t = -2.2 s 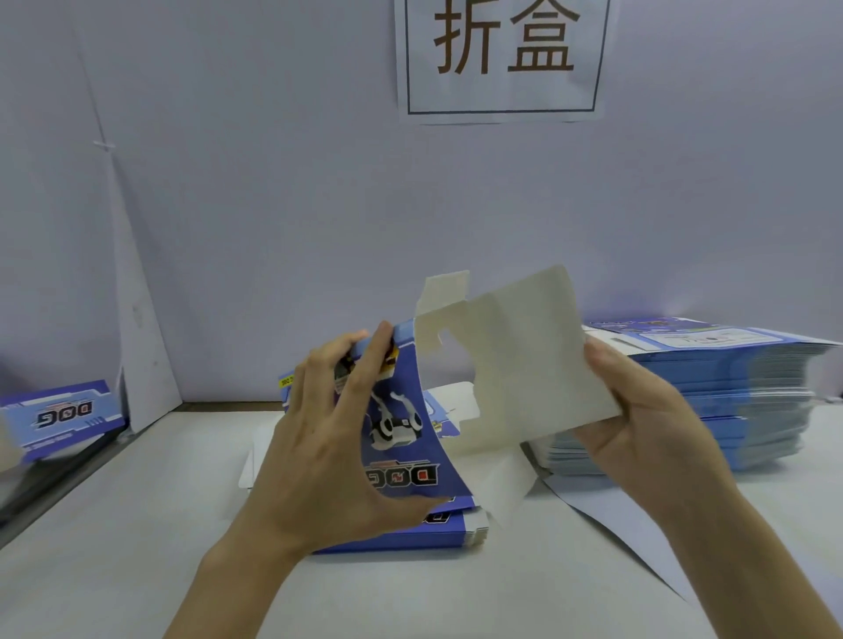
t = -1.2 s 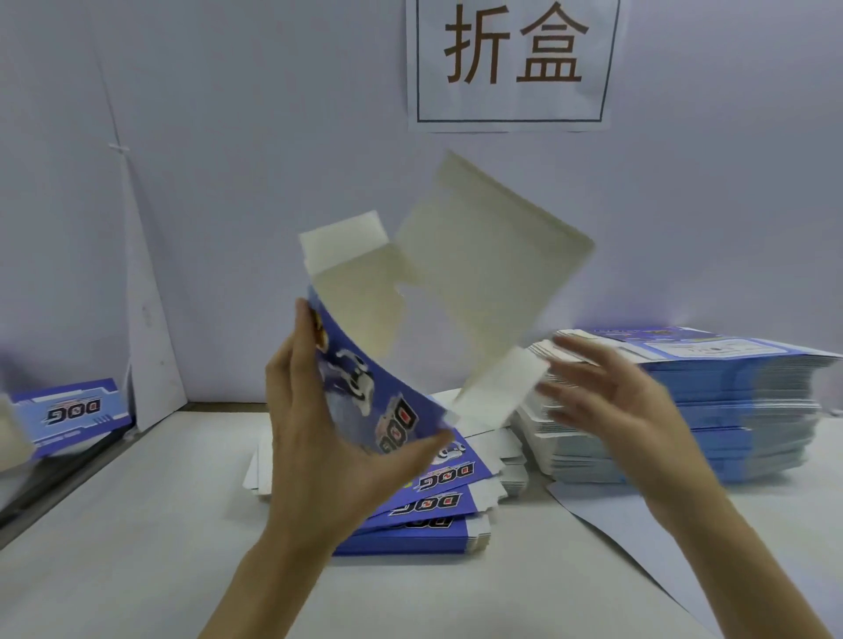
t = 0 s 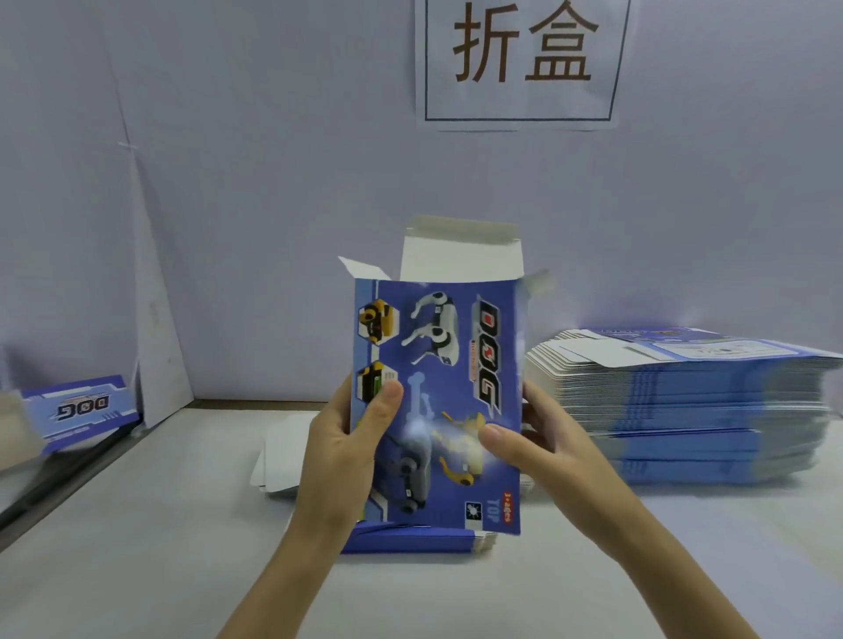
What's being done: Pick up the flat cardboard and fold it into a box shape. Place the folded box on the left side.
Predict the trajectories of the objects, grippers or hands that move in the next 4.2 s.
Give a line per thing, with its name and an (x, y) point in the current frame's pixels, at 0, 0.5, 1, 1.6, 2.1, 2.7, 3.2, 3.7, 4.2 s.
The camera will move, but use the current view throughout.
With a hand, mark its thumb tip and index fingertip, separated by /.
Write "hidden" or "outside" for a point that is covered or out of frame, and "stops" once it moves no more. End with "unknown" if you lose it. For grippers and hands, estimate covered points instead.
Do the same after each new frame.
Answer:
blue DOG toy box: (439, 395) (453, 401) (442, 410) (471, 379) (449, 364) (453, 398) (288, 355) outside hidden
blue DOG toy box: (368, 449) (368, 449) (368, 449) (368, 449) (368, 449) (368, 449) (368, 449) (396, 452) (398, 426)
left hand: (401, 389)/(416, 374) (414, 392)/(417, 353) (405, 388)/(416, 411) (407, 412)/(410, 363) (464, 440)/(426, 369) (440, 441)/(424, 402) (248, 398)/(253, 380) (415, 489)/(395, 444) (386, 451)/(391, 431)
right hand: (490, 437)/(479, 381) (493, 425)/(479, 387) (500, 425)/(487, 380) (518, 437)/(497, 365) (499, 417)/(479, 361) (482, 426)/(479, 378) (475, 440)/(466, 390) (448, 494)/(436, 476) (509, 428)/(511, 381)

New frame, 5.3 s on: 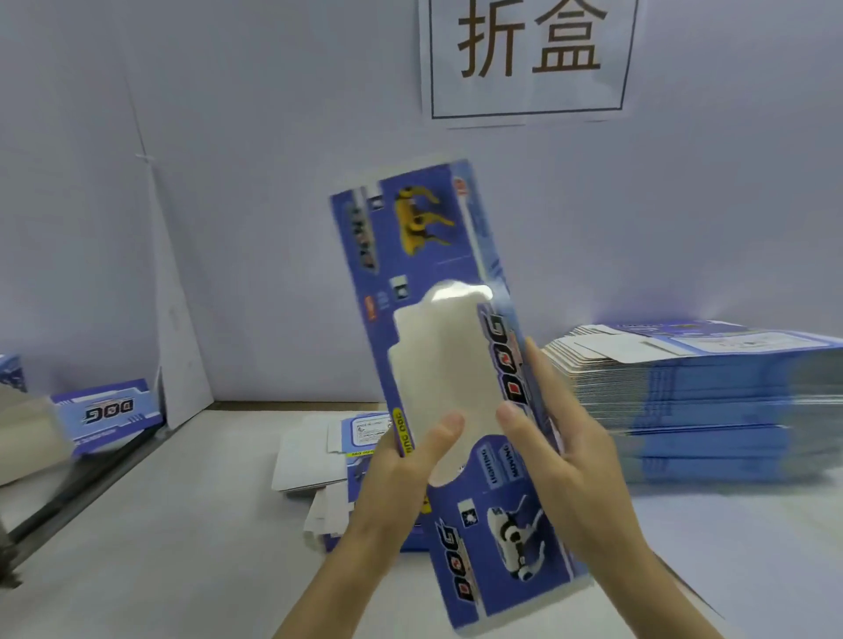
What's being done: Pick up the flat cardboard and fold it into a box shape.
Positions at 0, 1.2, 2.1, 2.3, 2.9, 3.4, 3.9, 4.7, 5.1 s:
blue DOG toy box: (458, 393) (485, 412) (494, 400) (439, 359) (440, 396) (437, 402) (466, 396) (447, 366) (461, 382)
left hand: (464, 420)/(454, 396) (407, 398)/(413, 385) (451, 404)/(402, 346) (531, 470)/(465, 347) (433, 433)/(453, 405) (432, 422)/(439, 407) (425, 417)/(354, 297) (411, 357)/(424, 354) (431, 384)/(380, 335)
right hand: (503, 396)/(522, 333) (544, 410)/(527, 400) (533, 399)/(529, 376) (449, 471)/(450, 369) (509, 415)/(514, 342) (486, 410)/(515, 353) (511, 406)/(529, 375) (510, 397)/(489, 347) (511, 414)/(510, 348)

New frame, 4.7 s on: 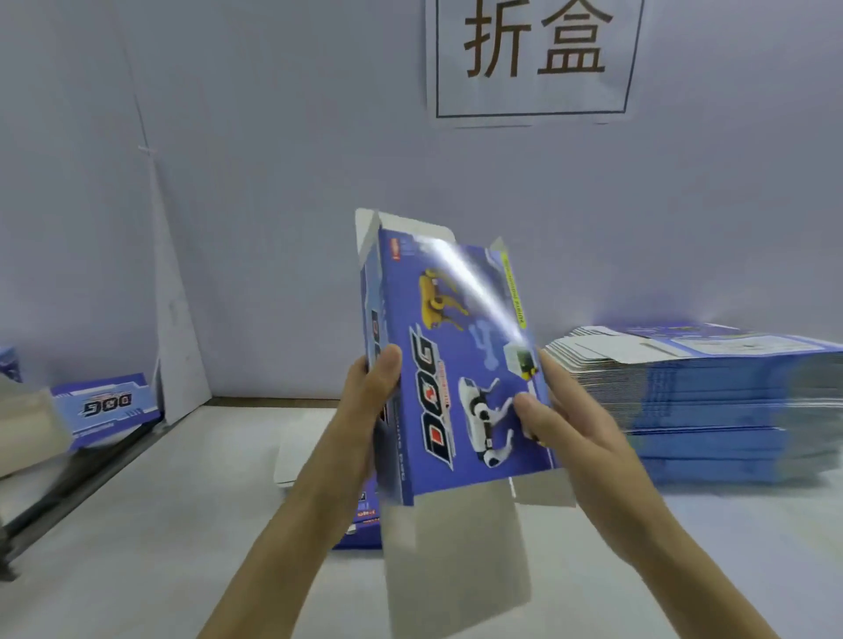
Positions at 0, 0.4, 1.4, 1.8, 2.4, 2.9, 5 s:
blue DOG toy box: (454, 362) (467, 378) (525, 479) (526, 487) (508, 488) (507, 495) (503, 514)
left hand: (419, 352)/(429, 351) (438, 379)/(385, 332) (473, 458)/(467, 395) (491, 456)/(456, 356) (451, 429)/(476, 391) (453, 414)/(437, 315) (422, 436)/(415, 437)
right hand: (515, 394)/(494, 345) (516, 411)/(515, 346) (578, 425)/(567, 319) (581, 409)/(581, 307) (584, 388)/(569, 375) (573, 399)/(555, 384) (569, 424)/(556, 404)

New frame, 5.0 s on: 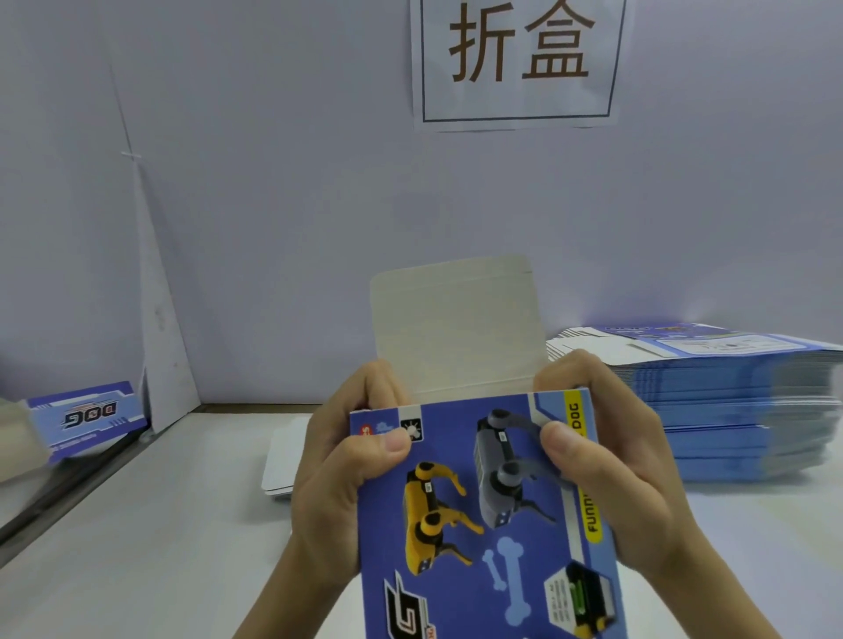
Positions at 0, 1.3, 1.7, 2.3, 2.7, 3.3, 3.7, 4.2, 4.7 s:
blue DOG toy box: (485, 520) (464, 389) (473, 404) (487, 428) (437, 401) (453, 419) (441, 418) (423, 419) (406, 429)
left hand: (404, 443)/(396, 444) (477, 411)/(425, 317) unknown
right hand: (550, 429)/(538, 408) (638, 331)/(589, 321) unknown

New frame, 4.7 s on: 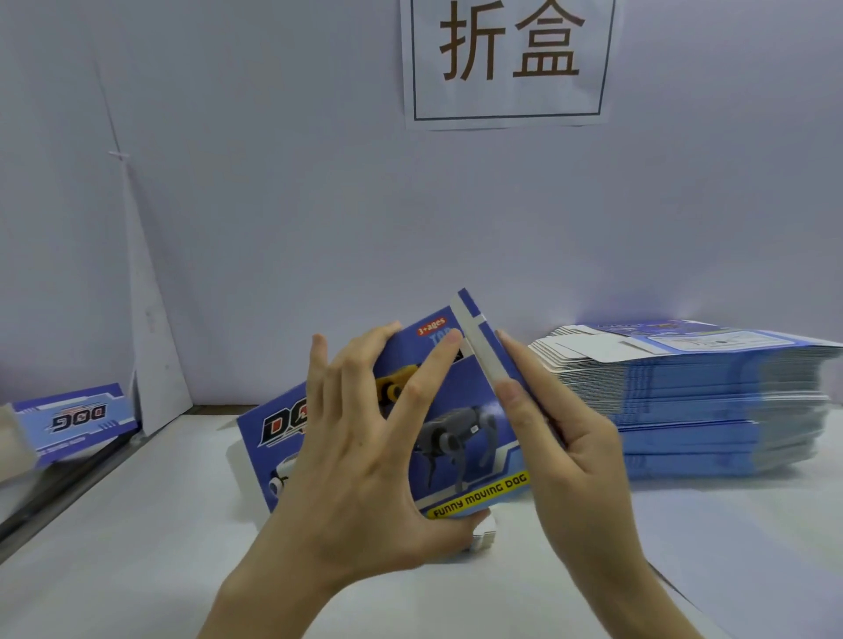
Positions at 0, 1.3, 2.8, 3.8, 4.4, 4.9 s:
blue DOG toy box: (395, 428) (467, 474) (430, 442) (476, 510) (477, 517) (483, 439)
left hand: (495, 510)/(446, 330) (448, 415)/(426, 315) (487, 504)/(433, 320) (403, 410)/(397, 374) (397, 403)/(403, 383) (461, 490)/(386, 258)
right hand: (500, 390)/(486, 332) (591, 359)/(589, 339) (451, 437)/(454, 354) (531, 411)/(517, 387) (532, 420)/(531, 400) (518, 470)/(520, 319)

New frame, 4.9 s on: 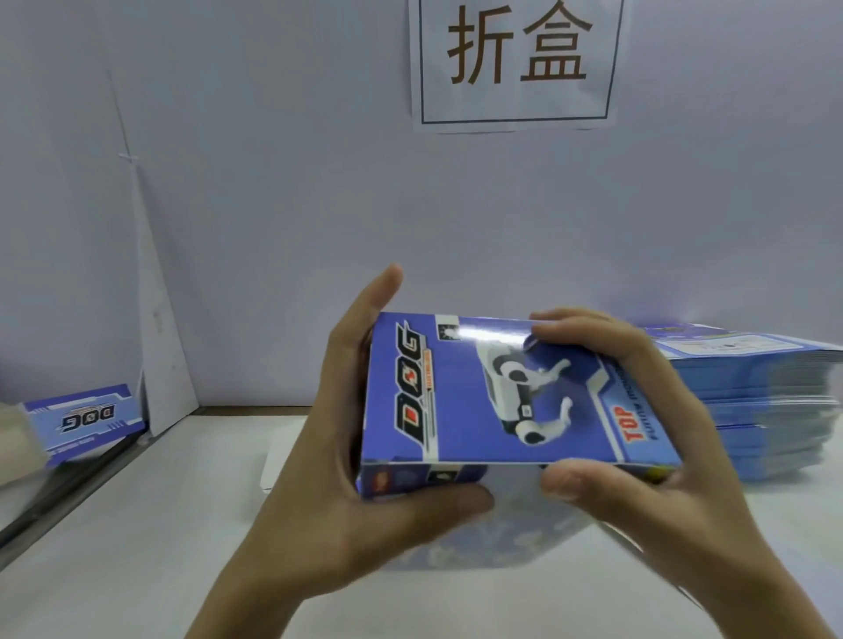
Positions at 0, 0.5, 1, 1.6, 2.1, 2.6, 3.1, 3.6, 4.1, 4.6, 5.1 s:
blue DOG toy box: (501, 441) (489, 444) (376, 373) (445, 409) (430, 450) (440, 438) (450, 413) (444, 429) (439, 436) (442, 436) (478, 425)
left hand: (478, 493)/(405, 262) (488, 474)/(408, 274) (246, 339)/(300, 322) (382, 423)/(358, 389) (375, 367)/(358, 401) (377, 363)/(376, 386) (369, 370)/(383, 374) (362, 385)/(382, 394) (355, 383)/(373, 394) (497, 478)/(377, 345) (497, 513)/(453, 366)
right hand: (536, 473)/(536, 323) (533, 445)/(500, 384) (489, 455)/(509, 334) (562, 410)/(509, 385) (524, 397)/(580, 298) (514, 383)/(519, 413) (549, 391)/(533, 406) (523, 412)/(513, 428) (520, 417)/(492, 415) (514, 408)/(494, 418) (545, 382)/(509, 394)

